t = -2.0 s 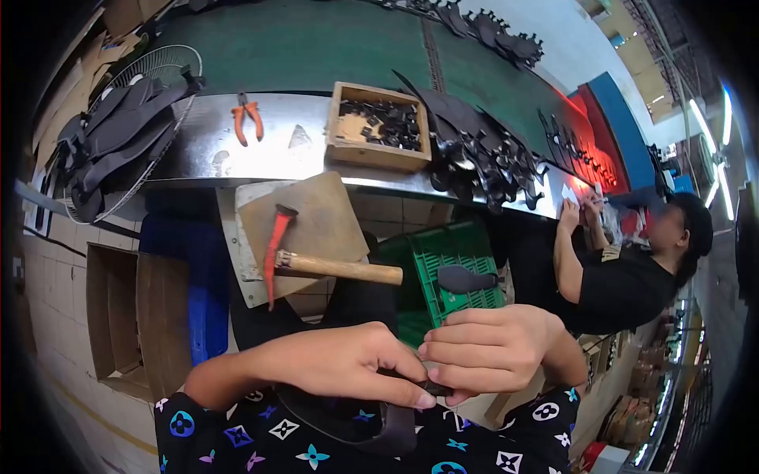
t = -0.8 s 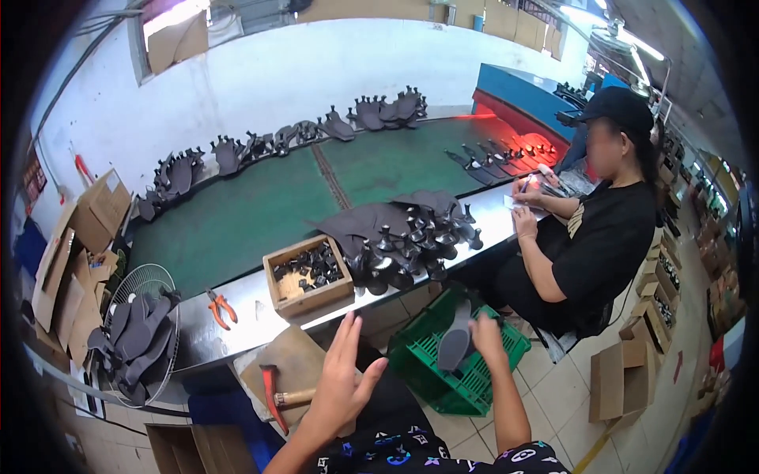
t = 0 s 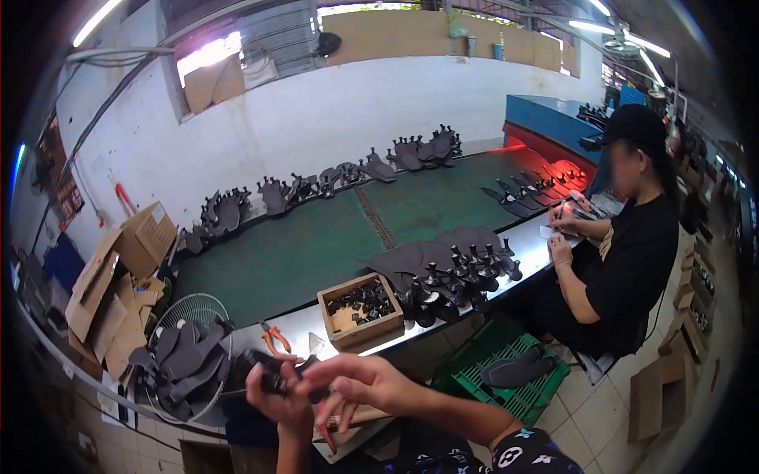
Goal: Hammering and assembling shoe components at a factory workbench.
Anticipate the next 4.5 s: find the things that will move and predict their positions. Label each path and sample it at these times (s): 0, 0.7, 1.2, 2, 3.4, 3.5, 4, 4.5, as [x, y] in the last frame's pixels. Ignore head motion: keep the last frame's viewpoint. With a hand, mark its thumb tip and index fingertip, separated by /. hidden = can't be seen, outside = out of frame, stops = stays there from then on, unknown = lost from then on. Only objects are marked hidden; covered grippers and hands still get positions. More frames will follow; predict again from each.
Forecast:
red-headed hammer: [351, 419] [465, 432] [432, 362] [350, 331] [350, 355] [365, 349] [355, 377] [434, 376]
dark heeled shoe sole: [270, 373] [359, 424] [359, 424] [361, 415] [367, 425] stops
small black heel tip: hidden hidden [362, 313] [329, 366] [335, 378] stops
left hand: [292, 366]/[259, 353] [337, 350]/[323, 329] [359, 315]/[357, 311] [334, 371]/[323, 364] [336, 386]/[331, 376] [336, 387]/[333, 375] [339, 392]/[320, 369] [348, 399]/[333, 371]
right hand: [333, 389]/[306, 371] [456, 439]/[457, 432] [414, 379]/[417, 358] [343, 366]/[341, 359] [349, 385]/[342, 370] [359, 389]/[353, 370] [367, 407]/[349, 378] [375, 409]/[354, 382]

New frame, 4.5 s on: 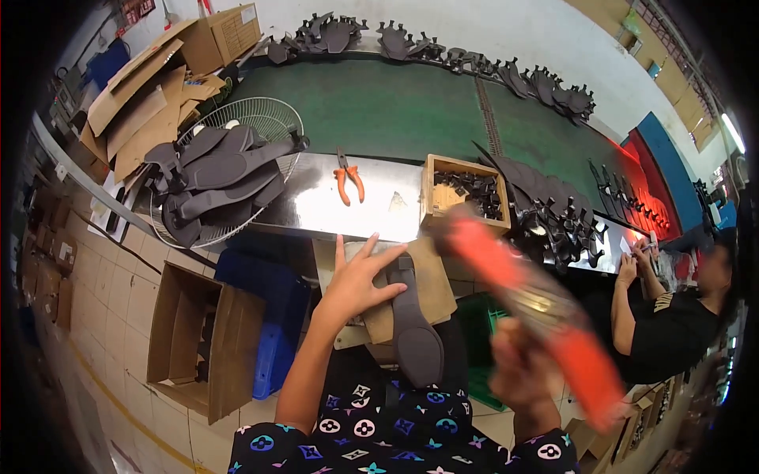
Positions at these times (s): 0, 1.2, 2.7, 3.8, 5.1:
red-headed hammer: [534, 318] [417, 297] [417, 297] [476, 333] [515, 357]
dark heeled shoe sole: [414, 332] outside [538, 343] stops
small black heel tip: [403, 263] [452, 403] hidden hidden hidden
left hand: [408, 291]/[404, 249] [442, 422]/[458, 429] [447, 330]/[443, 297] [388, 281]/[379, 263] [381, 216]/[369, 221]
right hand: [476, 328]/[487, 289] [484, 389]/[430, 402] [514, 207]/[519, 183] [484, 352]/[491, 352] [495, 365]/[491, 376]

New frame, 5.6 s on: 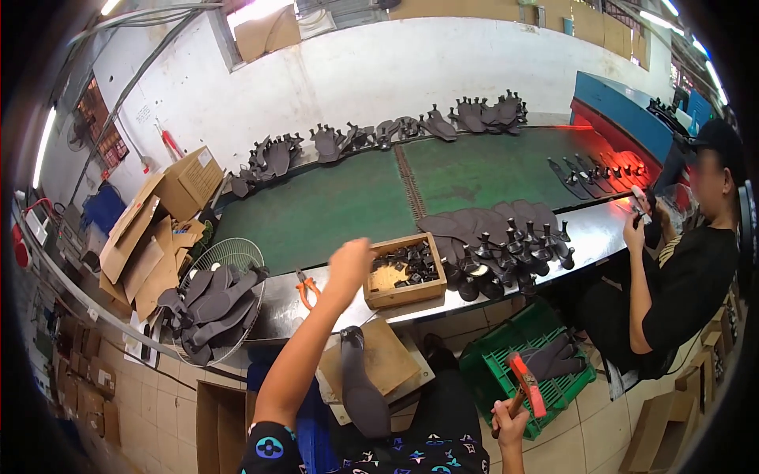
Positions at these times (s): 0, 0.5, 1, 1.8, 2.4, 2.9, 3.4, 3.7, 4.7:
red-headed hammer: [523, 390] [502, 360] [425, 337] [354, 326] [379, 341] [371, 347] [378, 338] [355, 378] [364, 381]
dark heeled shoe sole: [362, 389] [362, 389] [362, 389] [378, 398] [379, 399] [379, 397] [380, 426] outside outside
small black heel tip: hidden [394, 290] [367, 374] [362, 354] [360, 345] [363, 365] [365, 389] [375, 431] outside
left hand: [376, 259]/[364, 259] [388, 298]/[385, 293] [361, 383]/[350, 375] [360, 349]/[352, 338] [359, 354]/[359, 340] [365, 361]/[329, 322] [363, 403]/[363, 395] [368, 444]/[382, 447] outside
right hand: [499, 401]/[498, 411] [464, 377]/[464, 357] [363, 380]/[367, 365] [362, 345]/[359, 333] [386, 376]/[385, 350] [386, 386]/[380, 356] [392, 368]/[383, 339] [380, 396]/[363, 380] outside/[378, 465]

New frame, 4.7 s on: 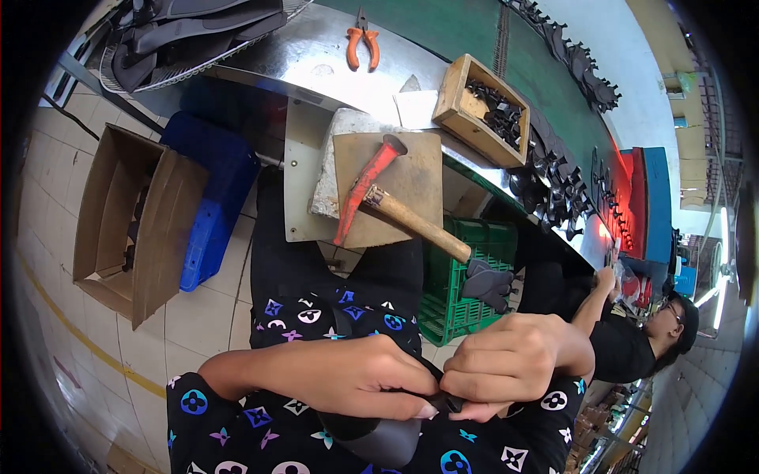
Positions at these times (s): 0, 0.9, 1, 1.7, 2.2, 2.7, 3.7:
dark heeled shoe sole: [377, 434] [408, 434] [423, 420] [433, 407] [448, 411] [407, 437] [226, 148]
small black heel tip: [452, 403] [454, 358] [455, 351] [426, 347] [438, 353] [451, 400] hidden
left hand: [426, 419]/[412, 407] [449, 404]/[443, 398] [446, 381]/[453, 374] [420, 365]/[423, 358] [425, 371]/[432, 355] [432, 413]/[434, 422] [101, 61]/[140, 33]
right hand: [458, 405]/[447, 378] [485, 400]/[452, 353] [500, 363]/[444, 306] [438, 354]/[414, 325] [438, 360]/[420, 337] [455, 406]/[443, 385] [512, 214]/[522, 197]

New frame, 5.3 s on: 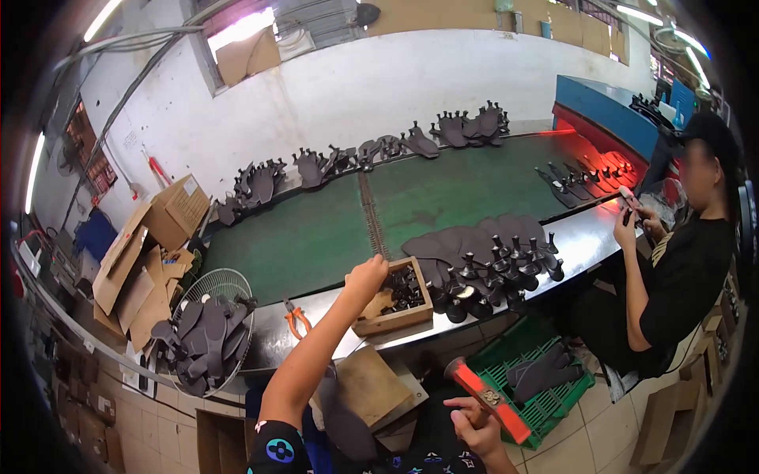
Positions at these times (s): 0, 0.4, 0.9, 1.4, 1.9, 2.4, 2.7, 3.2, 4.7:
red-headed hammer: [486, 403] [499, 370] [483, 365] [480, 351] [466, 340] [397, 374] [394, 370] [357, 343] [367, 385]
dark heeled shoe sole: [345, 421] [345, 421] [345, 421] [345, 421] [345, 421] [345, 421] [345, 421] [368, 421] [379, 421]
small black heel tip: hidden hidden hidden hidden [378, 360] [362, 364] [354, 365] [344, 367] hidden
left hand: [381, 272]/[381, 269] [374, 281]/[373, 280] [397, 295]/[392, 291] [404, 292]/[397, 291] [366, 364]/[368, 351] [346, 425]/[355, 403] [355, 417]/[368, 397] [350, 373]/[343, 362] [357, 383]/[332, 350]
right hand: [454, 417]/[449, 404] [464, 381]/[454, 379] [452, 376]/[441, 374] [449, 367]/[439, 362] [416, 375]/[411, 356] [356, 415]/[357, 398] [370, 407]/[371, 398] [352, 371]/[350, 359] [379, 411]/[373, 380]

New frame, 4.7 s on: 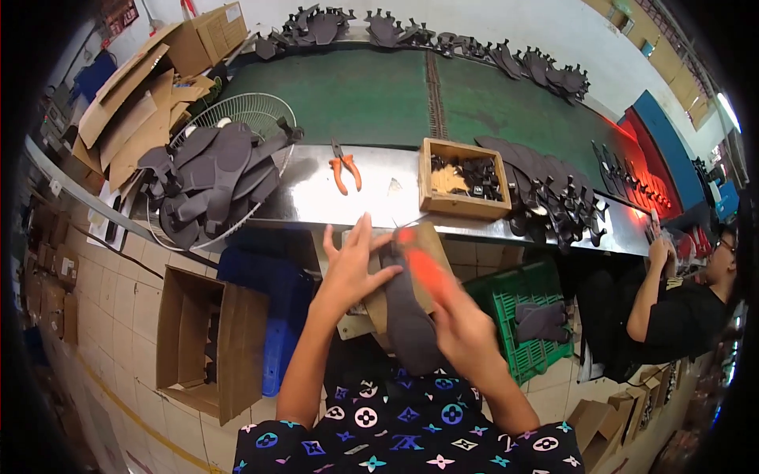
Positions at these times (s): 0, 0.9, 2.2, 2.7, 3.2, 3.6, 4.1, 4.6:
red-headed hammer: [429, 273] [409, 296] [409, 296] [409, 296] [449, 308] [471, 315] [535, 322] [532, 263]
dark heeled shoe sole: [409, 320] [414, 429] [485, 370] [544, 313] stops
dark heeled shoe sole: hidden hidden hidden [576, 181] [574, 268] [421, 309] [461, 313] [461, 313]
left hand: [399, 269]/[378, 221] [424, 389]/[435, 389] [450, 341]/[457, 314] [479, 330]/[486, 313] [442, 263]/[418, 218] [400, 269]/[368, 235] [442, 173]/[441, 169] [466, 259]/[464, 240]
right hand: [438, 309]/[449, 268] [440, 359]/[423, 331] [559, 335]/[556, 321] [569, 184]/[578, 181] [491, 277]/[432, 256] [486, 337]/[489, 319] [517, 322]/[512, 318] [498, 270]/[494, 257]

